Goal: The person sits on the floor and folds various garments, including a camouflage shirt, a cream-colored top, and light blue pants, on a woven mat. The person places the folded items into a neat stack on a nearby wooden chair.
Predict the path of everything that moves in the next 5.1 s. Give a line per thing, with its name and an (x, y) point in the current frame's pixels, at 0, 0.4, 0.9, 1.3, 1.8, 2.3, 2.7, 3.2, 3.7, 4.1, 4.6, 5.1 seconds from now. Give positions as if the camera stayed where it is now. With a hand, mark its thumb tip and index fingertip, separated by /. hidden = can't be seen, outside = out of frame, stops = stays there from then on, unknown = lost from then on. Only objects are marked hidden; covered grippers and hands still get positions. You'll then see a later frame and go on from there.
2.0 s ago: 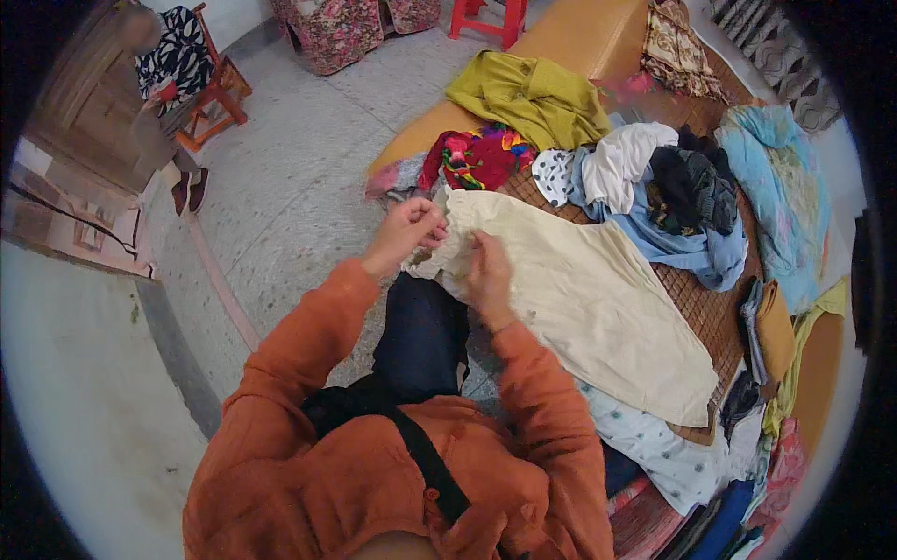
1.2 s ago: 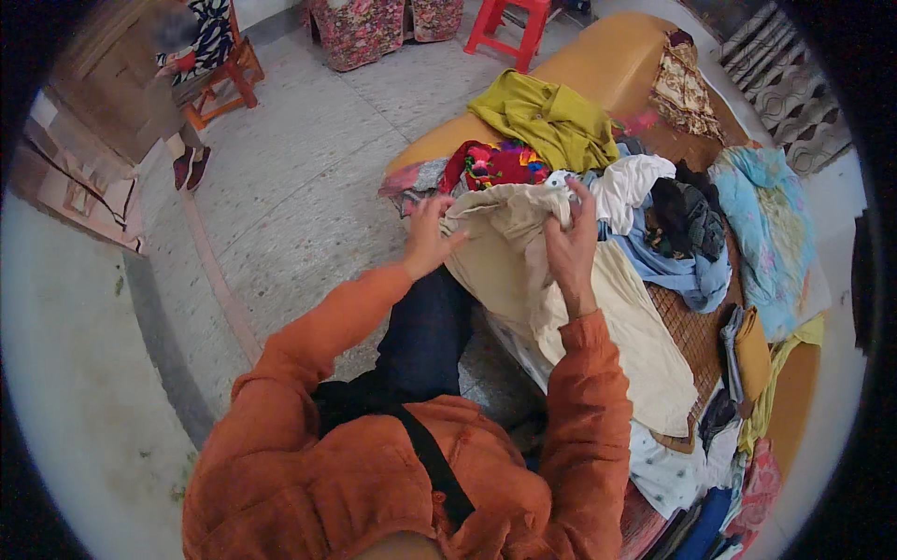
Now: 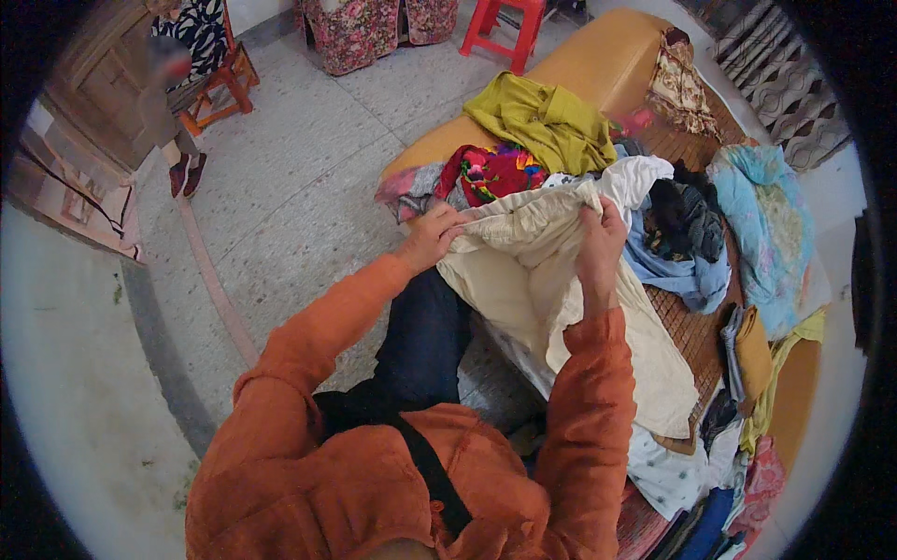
cream-colored pants: (561, 287) (566, 291) (569, 294) (575, 310) (575, 319) (574, 318) (682, 378) (637, 372) (629, 366) (616, 359) (615, 358) (629, 393)
left hand: (465, 239)/(472, 221) (492, 239)/(489, 224) (485, 239)/(487, 206) (473, 199)/(489, 210) (478, 226)/(489, 218) (461, 211)/(468, 205) (720, 321)/(721, 302) (598, 322)/(590, 281) (573, 313)/(595, 279) (588, 330)/(609, 299) (586, 300)/(612, 270) (626, 423)/(644, 412)
right hand: (585, 207)/(584, 195) (574, 212)/(574, 196) (583, 216)/(582, 199) (479, 278)/(480, 243) (448, 316)/(454, 275) (552, 329)/(586, 306) (603, 360)/(654, 355) (658, 408)/(663, 401) (654, 423)/(669, 436) (655, 389)/(682, 390) (660, 400)/(662, 398) (606, 477)/(612, 465)

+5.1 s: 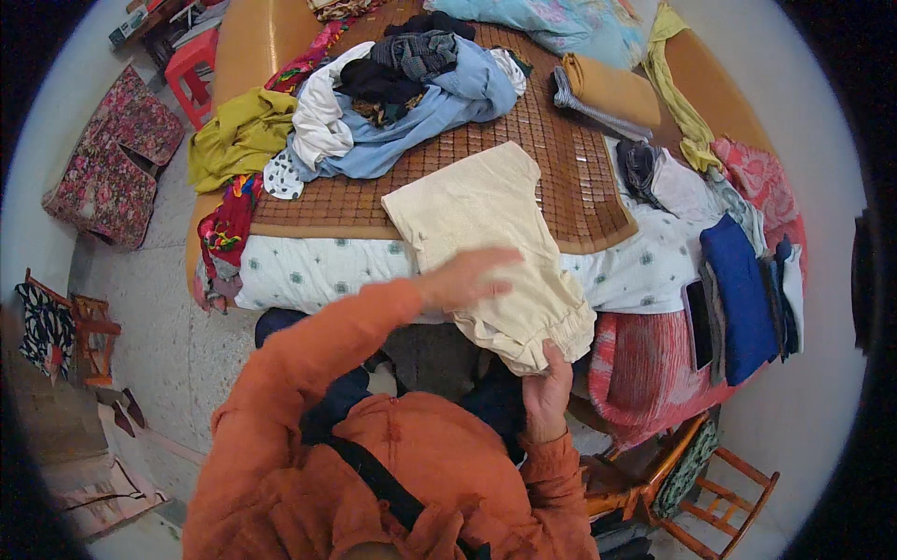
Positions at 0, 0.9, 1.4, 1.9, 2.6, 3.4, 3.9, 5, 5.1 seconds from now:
cream-colored pants: (491, 249) (473, 232) (482, 251) (472, 246) (471, 238) (471, 233) (463, 220) (457, 239) (453, 246)
left hand: (504, 282)/(518, 253) (475, 284)/(462, 259) (484, 324)/(482, 284) (466, 294)/(466, 287) (456, 292)/(450, 279) (454, 289)/(460, 254) (428, 218)/(424, 213) (399, 279)/(390, 273) (409, 276)/(412, 273)
right hand: (549, 342)/(552, 320) (501, 289)/(520, 253) (537, 308)/(549, 255) (525, 261)/(533, 257) (506, 307)/(490, 260) (511, 257)/(494, 243) (511, 205)/(516, 186) (462, 217)/(487, 216) (457, 229)/(482, 232)

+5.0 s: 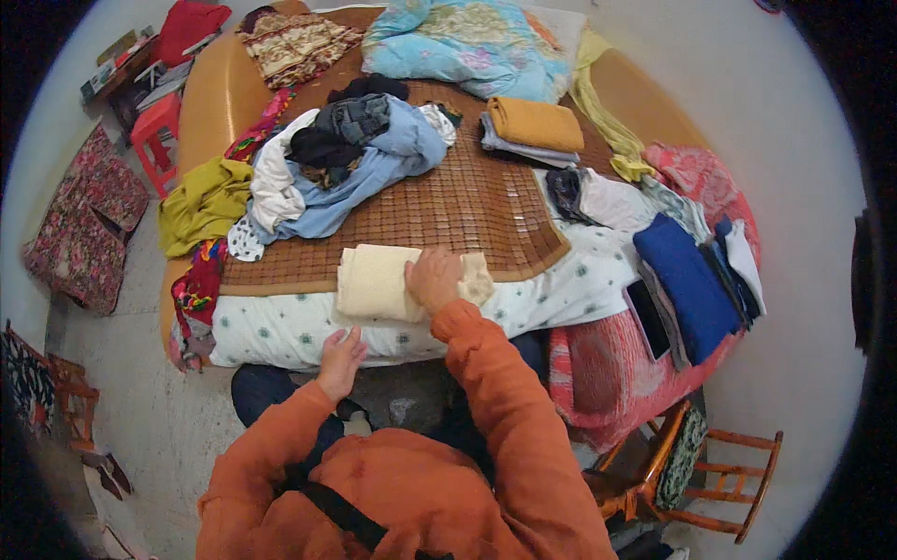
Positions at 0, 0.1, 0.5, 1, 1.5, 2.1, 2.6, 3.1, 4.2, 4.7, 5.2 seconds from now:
cream-colored pants: (404, 283) (401, 290) (390, 321) (384, 339) (419, 324) (478, 317) (762, 418) (703, 469) hidden hidden hidden
light blue pants: (376, 168) (376, 168) (376, 168) (376, 168) (376, 168) (376, 168) (376, 168) (376, 168) (376, 168) (327, 45) (359, 302)
left hand: (358, 327)/(350, 323) (366, 322)/(369, 321) (377, 321)/(384, 314) (358, 335)/(367, 321) (386, 333)/(394, 318) (357, 331)/(373, 324) (420, 370)/(425, 359) (414, 364)/(416, 353) (342, 320)/(317, 271) (346, 322)/(321, 272) (336, 315)/(316, 272)
right hand: (409, 265)/(432, 261) (406, 275)/(429, 276) (416, 302)/(425, 323) (400, 334)/(380, 324) (433, 313)/(436, 302) (475, 328)/(469, 311) (753, 425)/(757, 424) (687, 412)/(702, 420) (397, 148)/(408, 139) outside (445, 325)/(441, 319)

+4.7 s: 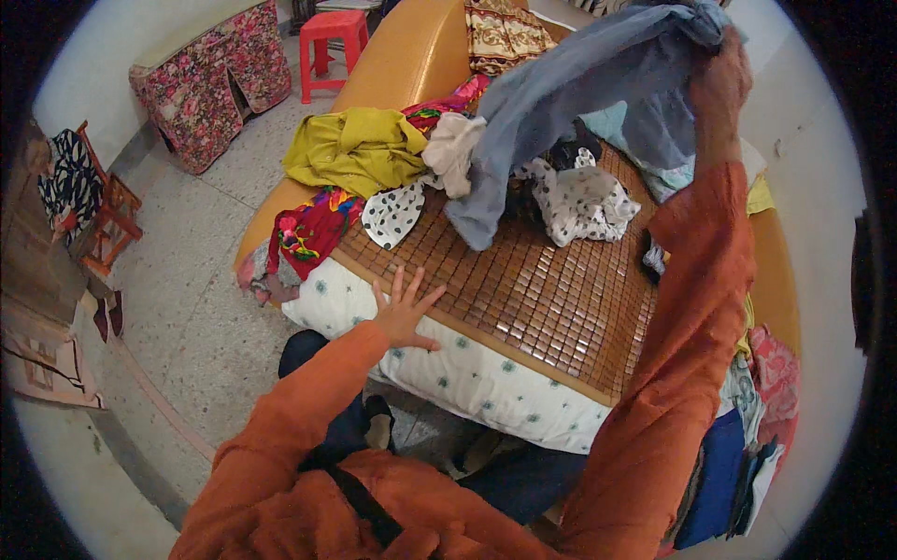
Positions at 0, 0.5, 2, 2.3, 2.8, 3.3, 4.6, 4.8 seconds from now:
light blue pants: (582, 84) (470, 355) (440, 404) (434, 415) (390, 403) (330, 293) (471, 344) (477, 375)
white garment: (451, 150) (451, 150) (423, 229) (428, 210) (459, 153) stops
left hand: (436, 350)/(437, 288) (427, 334)/(429, 282) (420, 475)/(447, 463) (401, 495)/(429, 481) (350, 456)/(375, 425) (228, 234)/(244, 206) (290, 373)/(307, 369) (269, 371)/(287, 369)
right hand: (705, 37)/(702, 27) (543, 427)/(541, 418) (413, 289)/(472, 254) (452, 202)/(463, 192) (468, 330)/(449, 318) (527, 401)/(538, 381) (604, 404)/(603, 401) (616, 439)/(618, 440)

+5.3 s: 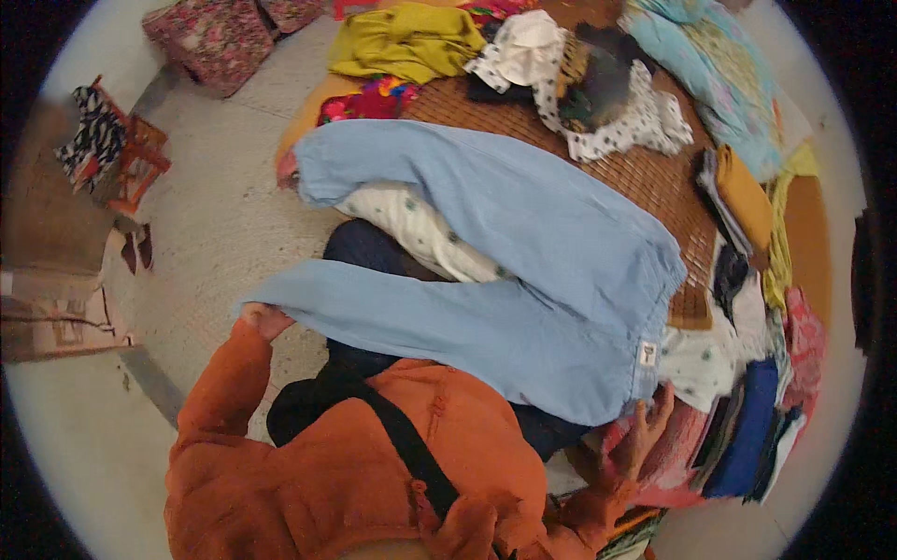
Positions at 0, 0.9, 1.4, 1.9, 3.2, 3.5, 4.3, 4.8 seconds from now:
light blue pants: (533, 280) (508, 221) (493, 215) (479, 210) (516, 240) (509, 242) (489, 247) (531, 101)
left hand: (268, 290)/(288, 280) (306, 135)/(314, 144) (302, 141)/(300, 108) (281, 177)/(278, 167) (268, 211)/(264, 198) (266, 215)/(260, 198) (179, 191)/(176, 179) (193, 121)/(186, 104)
right hand: (641, 406)/(663, 384) (690, 283)/(699, 276) (676, 286)/(682, 282) (693, 296)/(695, 295) (683, 289)/(679, 274) (671, 280)/(670, 267) (752, 322)/(753, 308) (787, 258)/(795, 238)

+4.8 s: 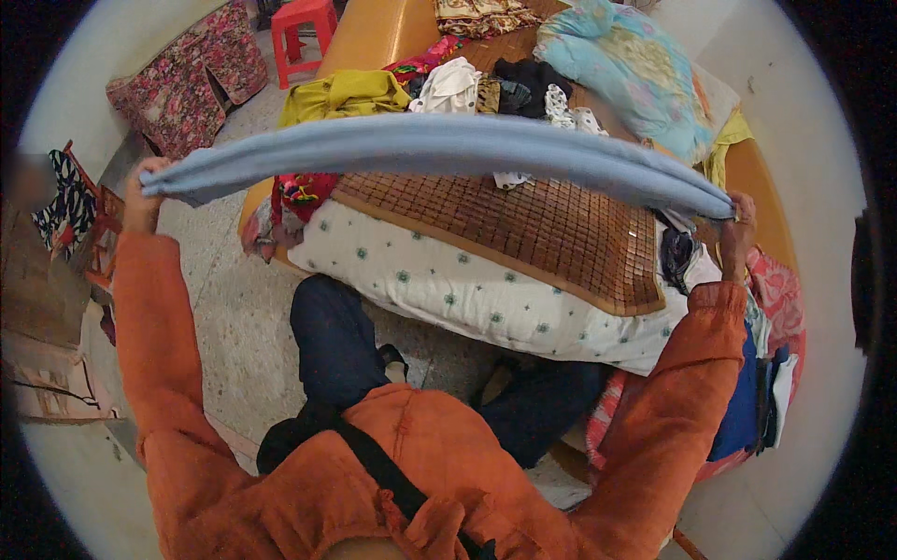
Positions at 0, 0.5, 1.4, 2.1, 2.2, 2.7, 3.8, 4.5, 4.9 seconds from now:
light blue pants: (442, 144) (470, 261) (438, 268) (557, 215) (544, 249) (522, 250) (497, 246) (491, 248) (500, 248)
left hand: (172, 188)/(166, 172) (290, 328)/(285, 312) (234, 306)/(239, 278) (579, 122)/(565, 79) (547, 205)/(527, 150) (437, 235)/(411, 196) (458, 293)/(477, 254) (458, 267)/(469, 229) (527, 274)/(537, 236)
right hand: (723, 219)/(725, 198) (615, 280)/(626, 264) (453, 262)/(470, 230) (481, 269)/(464, 254) (491, 283)/(471, 271) (538, 283)/(518, 268) (558, 253)/(589, 234) (583, 251)/(604, 249) (595, 258)/(602, 251)

